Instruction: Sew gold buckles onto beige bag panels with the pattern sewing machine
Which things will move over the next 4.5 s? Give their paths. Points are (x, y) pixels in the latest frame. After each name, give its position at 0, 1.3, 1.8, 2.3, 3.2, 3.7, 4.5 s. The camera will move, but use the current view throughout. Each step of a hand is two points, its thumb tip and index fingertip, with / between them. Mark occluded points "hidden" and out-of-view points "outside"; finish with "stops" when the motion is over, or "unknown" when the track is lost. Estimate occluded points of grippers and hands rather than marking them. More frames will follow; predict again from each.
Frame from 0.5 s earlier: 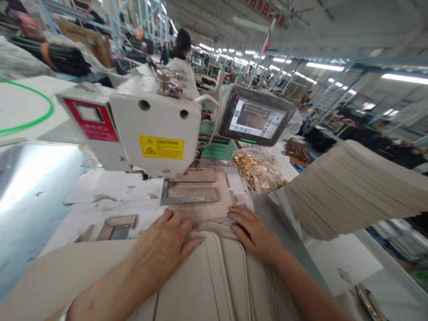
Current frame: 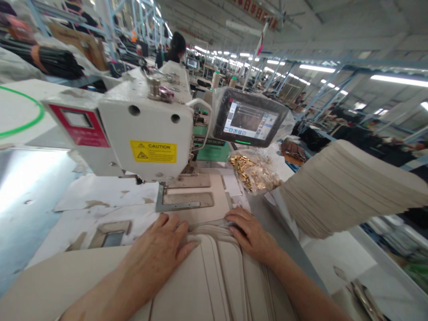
narrow beige strap: hidden outside hidden hidden (174, 199) (196, 191) (196, 191)
small gold buckle: hidden hidden (235, 176) (231, 187) (211, 195) (210, 187) (213, 186)
left hand: (193, 241)/(188, 236) outside unknown
right hand: (232, 230)/(224, 224) (241, 180)/(241, 177) (240, 174)/(244, 173) (232, 179)/(231, 182) (211, 197)/(212, 202) (208, 186)/(212, 191) (210, 187)/(214, 185)

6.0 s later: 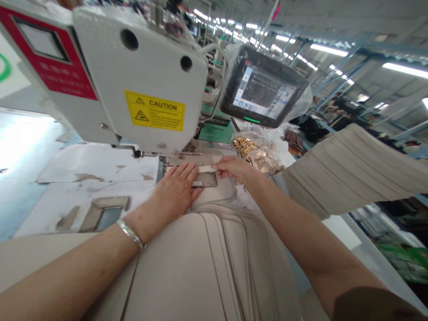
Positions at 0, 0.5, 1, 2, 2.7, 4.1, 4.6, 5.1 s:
beige rounded bag panel: (209, 183) (209, 183) (209, 183) (209, 183) (209, 183) (209, 183) (250, 176) (365, 299)
beige rounded bag panel: (57, 267) (57, 267) (57, 267) (57, 267) (57, 267) hidden (189, 289) (167, 312)
narrow beige strap: (201, 169) (201, 171) (191, 170) (182, 169) (145, 166) (192, 167) (234, 173) hidden
small gold buckle: (216, 167) (214, 169) (214, 169) (205, 170) (171, 166) (216, 167) (256, 171) hidden
left hand: (200, 188)/(198, 170) (201, 188)/(203, 171) (184, 188)/(186, 174) (166, 185)/(164, 180) (131, 179)/(118, 180) unknown
right hand: (209, 167)/(219, 166) (211, 170)/(217, 170) (211, 170)/(216, 172) (204, 172)/(206, 175) (172, 172)/(173, 174) (215, 167)/(217, 168) (255, 176)/(257, 179) (331, 248)/(331, 238)

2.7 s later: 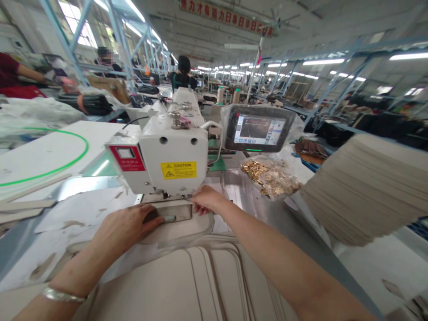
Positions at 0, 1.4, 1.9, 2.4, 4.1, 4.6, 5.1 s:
beige rounded bag panel: (177, 217) (177, 217) (254, 203) outside hidden hidden hidden
beige rounded bag panel: (43, 305) hidden (206, 306) outside (216, 207) stops
narrow beige strap: (172, 203) (209, 198) (247, 200) hidden hidden hidden hidden
small gold buckle: (192, 200) (230, 195) (267, 196) hidden hidden hidden hidden
right hand: (193, 205)/(193, 207) (229, 195)/(231, 196) (268, 201)/(270, 203) (371, 281)/(371, 267) (232, 189)/(231, 190) (230, 188)/(228, 189) unknown

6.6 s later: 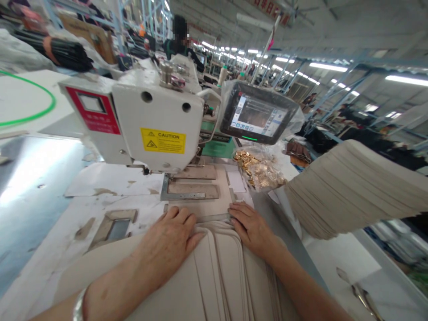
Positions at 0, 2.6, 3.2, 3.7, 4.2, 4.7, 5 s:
narrow beige strap: hidden hidden (115, 198) (216, 203) (208, 201) (205, 189) (200, 185)
small gold buckle: hidden (224, 186) (231, 181) (225, 199) (211, 197) (218, 187) (214, 183)
right hand: (233, 221)/(225, 215) (224, 185)/(227, 187) (232, 181)/(229, 178) (220, 192)/(221, 195) (218, 204)/(208, 197) (215, 189)/(220, 195) (212, 183)/(217, 188)

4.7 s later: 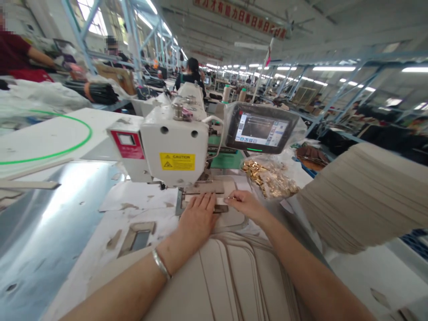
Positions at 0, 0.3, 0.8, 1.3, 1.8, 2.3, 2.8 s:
right hand: (225, 200)/(230, 205) (222, 194)/(228, 199) (220, 194)/(226, 196) (220, 196)/(227, 198) (220, 193)/(227, 192) (221, 193)/(230, 192) (222, 197)/(230, 197)

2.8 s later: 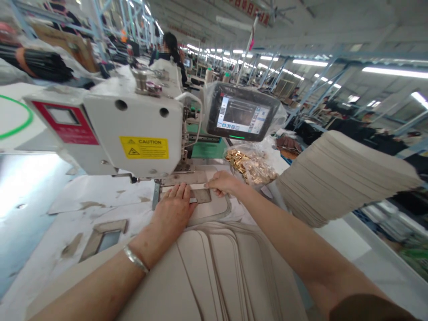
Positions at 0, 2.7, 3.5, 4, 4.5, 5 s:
beige rounded bag panel: (199, 196) (199, 196) (199, 196) (229, 191) outside hidden
beige rounded bag panel: (127, 284) (127, 284) (67, 305) (162, 288) (180, 283) (255, 232)
narrow beige strap: (191, 187) (165, 184) (187, 184) (212, 182) hidden hidden
small gold buckle: (208, 185) (188, 183) (210, 181) (229, 180) hidden hidden
left hand: (192, 203)/(190, 187) (141, 204)/(144, 200) (78, 267)/(77, 261) (197, 248)/(190, 252) (212, 237)/(200, 245) (204, 242)/(212, 226)
right hand: (205, 187)/(212, 187) (187, 185)/(189, 187) (207, 184)/(210, 182) (227, 180)/(229, 181) (388, 276)/(395, 269) (270, 214)/(266, 213)

